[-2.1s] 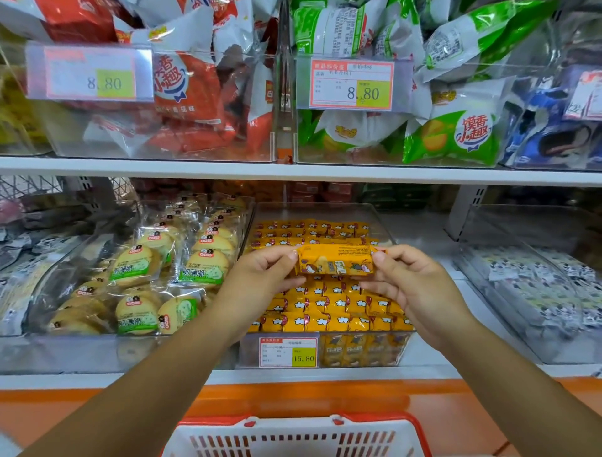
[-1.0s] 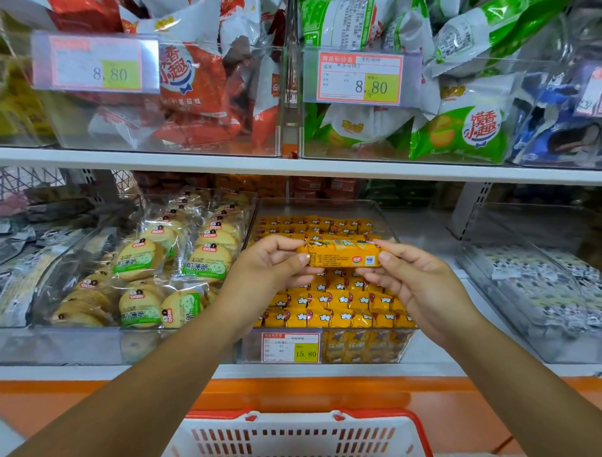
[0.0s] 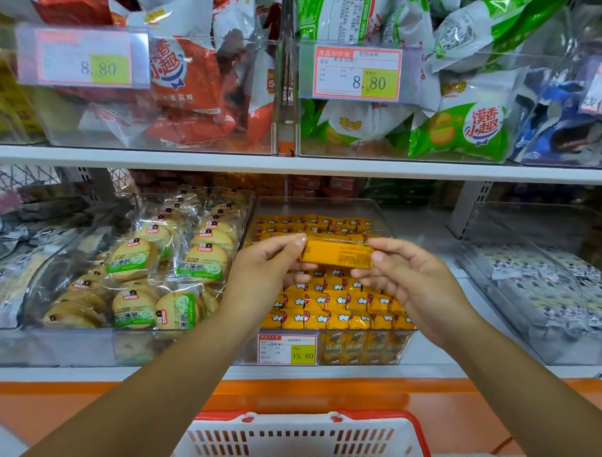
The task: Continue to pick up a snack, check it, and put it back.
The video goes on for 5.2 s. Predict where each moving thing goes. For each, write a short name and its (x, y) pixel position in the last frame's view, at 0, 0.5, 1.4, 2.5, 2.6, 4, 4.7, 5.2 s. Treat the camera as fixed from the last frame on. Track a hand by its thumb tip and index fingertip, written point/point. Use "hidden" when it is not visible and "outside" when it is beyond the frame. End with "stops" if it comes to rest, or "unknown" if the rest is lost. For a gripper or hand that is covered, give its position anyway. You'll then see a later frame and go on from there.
orange wrapped snack bar: (338, 253) (349, 259) (364, 229) hidden hidden hidden hidden hidden
left hand: (298, 240)/(305, 231) (313, 256)/(319, 246) (340, 247)/(334, 228) (330, 263)/(315, 237) (324, 271)/(310, 244) (301, 256)/(300, 237) (303, 254)/(307, 256) (303, 255)/(304, 235)
right hand: (376, 259)/(367, 241) (367, 258)/(368, 248) (370, 228)/(365, 230) (374, 244)/(372, 240) (370, 252)/(369, 245) (373, 262)/(366, 245) (374, 256)/(365, 256) (373, 264)/(363, 241)

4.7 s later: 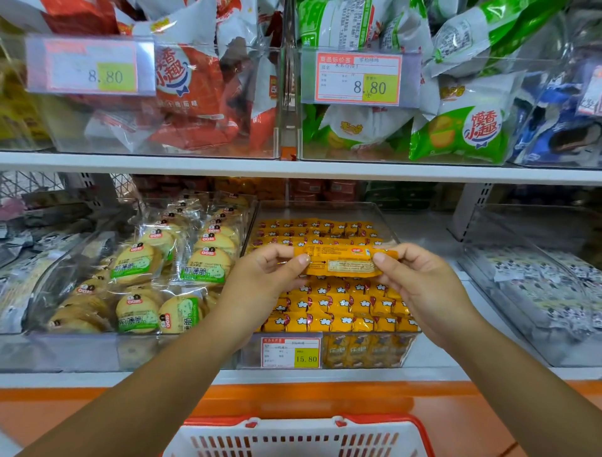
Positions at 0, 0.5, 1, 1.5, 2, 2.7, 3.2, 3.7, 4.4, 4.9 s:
orange wrapped snack bar: (344, 261) (338, 257) (349, 265) (367, 213) (352, 229) hidden hidden hidden hidden hidden
orange wrapped snack bar: hidden hidden hidden hidden hidden (333, 224) (339, 263) (340, 256) stops
left hand: (305, 257)/(309, 258) (306, 257)/(306, 238) (309, 257)/(317, 264) (336, 251)/(327, 222) (329, 250)/(323, 229) (331, 247)/(309, 216) (325, 276)/(318, 252) (303, 267)/(309, 239) (297, 246)/(304, 240) (299, 254)/(301, 241)
right hand: (376, 258)/(367, 258) (376, 266)/(365, 244) (375, 249)/(364, 251) (371, 213)/(377, 205) (353, 231)/(362, 240) (347, 212)/(340, 212) (370, 253)/(369, 249) (381, 251)/(364, 239) (377, 254)/(371, 250) (377, 257)/(365, 249)

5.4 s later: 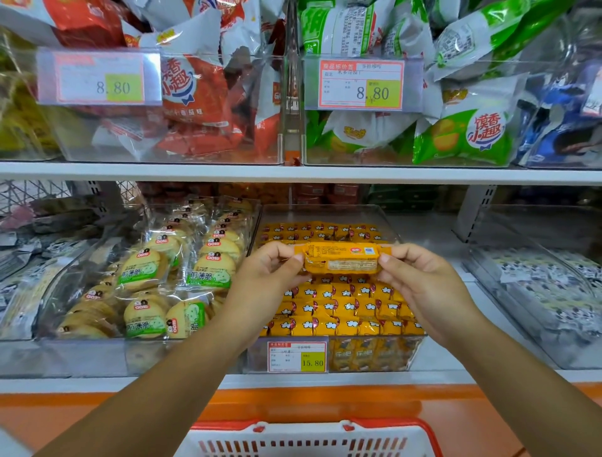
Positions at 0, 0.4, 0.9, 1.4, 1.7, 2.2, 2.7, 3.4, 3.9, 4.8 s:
orange wrapped snack bar: (341, 258) (339, 257) (347, 260) (366, 239) (351, 223) (329, 232) hidden hidden hidden hidden
orange wrapped snack bar: hidden hidden hidden hidden hidden hidden (323, 223) (338, 267) (339, 265) (339, 261)
left hand: (301, 254)/(304, 263) (300, 252)/(305, 243) (308, 253)/(315, 262) (326, 252)/(323, 233) (335, 254)/(320, 232) (331, 253)/(321, 233) (322, 245)/(305, 228) (314, 274)/(311, 254) (306, 277)/(311, 248) (301, 260)/(304, 252)
right hand: (378, 260)/(370, 256) (378, 261)/(369, 248) (375, 260)/(369, 251) (385, 240)/(390, 224) (354, 220)/(352, 206) (323, 224)/(322, 228) (341, 217)/(338, 214) (370, 262)/(370, 260) (377, 259)/(360, 244) (373, 268)/(366, 253)

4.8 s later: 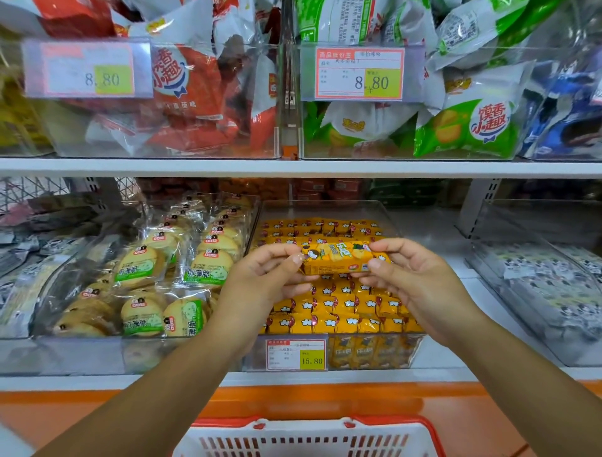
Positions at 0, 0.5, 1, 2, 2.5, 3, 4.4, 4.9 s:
orange wrapped snack bar: (339, 257) (337, 259) (340, 256) (340, 268) (355, 219) (329, 230) hidden hidden
left hand: (299, 257)/(303, 249) (298, 255)/(305, 250) (303, 262)/(302, 254) (304, 264)/(311, 264) (283, 238)/(279, 221) (266, 238)/(271, 224) (306, 285)/(305, 256) (287, 270)/(296, 248)
right hand: (373, 265)/(366, 249) (376, 259)/(365, 247) (383, 256)/(371, 252) (374, 253)/(374, 262) (364, 215)/(374, 208) (330, 231)/(326, 234) (379, 264)/(366, 248) (376, 268)/(364, 263)

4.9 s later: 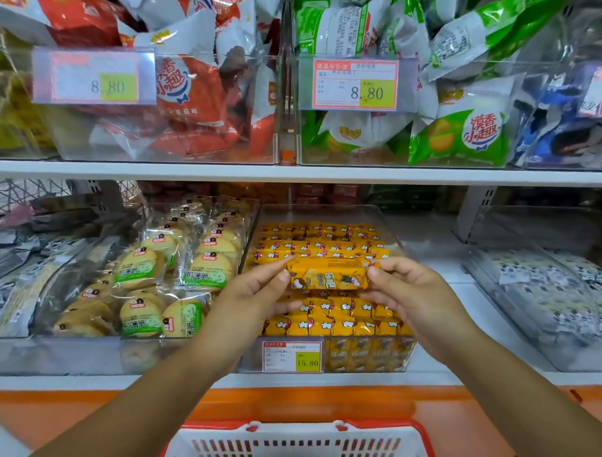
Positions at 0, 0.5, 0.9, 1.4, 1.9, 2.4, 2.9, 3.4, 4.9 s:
orange wrapped snack bar: (327, 274) (327, 272) (328, 275) (329, 275) (329, 278) (329, 281) (347, 238) (322, 222) hidden
left hand: (284, 273)/(293, 252) (284, 270)/(290, 256) (285, 278)/(290, 259) (286, 273)/(276, 285) (290, 273)/(294, 262) (290, 274)/(297, 287) (320, 267)/(300, 234) (314, 254)/(303, 233) (312, 273)/(306, 250)
right hand: (371, 272)/(360, 267) (368, 275)/(361, 264) (373, 275)/(357, 268) (372, 273)/(375, 280) (371, 270)/(359, 259) (363, 268)/(360, 275) (363, 234)/(373, 217) (318, 227)/(315, 213) (355, 255)/(356, 248)

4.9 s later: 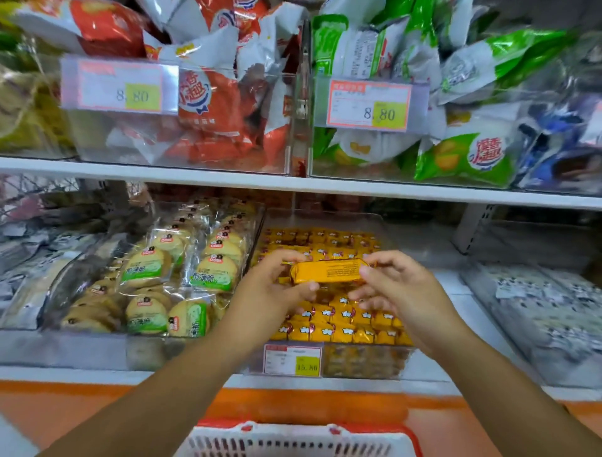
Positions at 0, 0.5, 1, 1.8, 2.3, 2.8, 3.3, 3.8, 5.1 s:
left hand: (316, 281)/(311, 259) (295, 287)/(307, 258) (284, 269)/(281, 253) (289, 283)/(294, 260) (283, 269)/(279, 271) (289, 275)/(291, 260) (292, 277)/(292, 252) (299, 279)/(301, 272) (263, 266)/(252, 238)
right hand: (359, 266)/(360, 258) (369, 273)/(357, 263) (363, 274)/(367, 264) (372, 280)/(359, 260) (363, 278)/(364, 268) (363, 281)/(355, 266) (360, 286)/(356, 258) (354, 265)/(352, 253) (287, 224)/(285, 224)

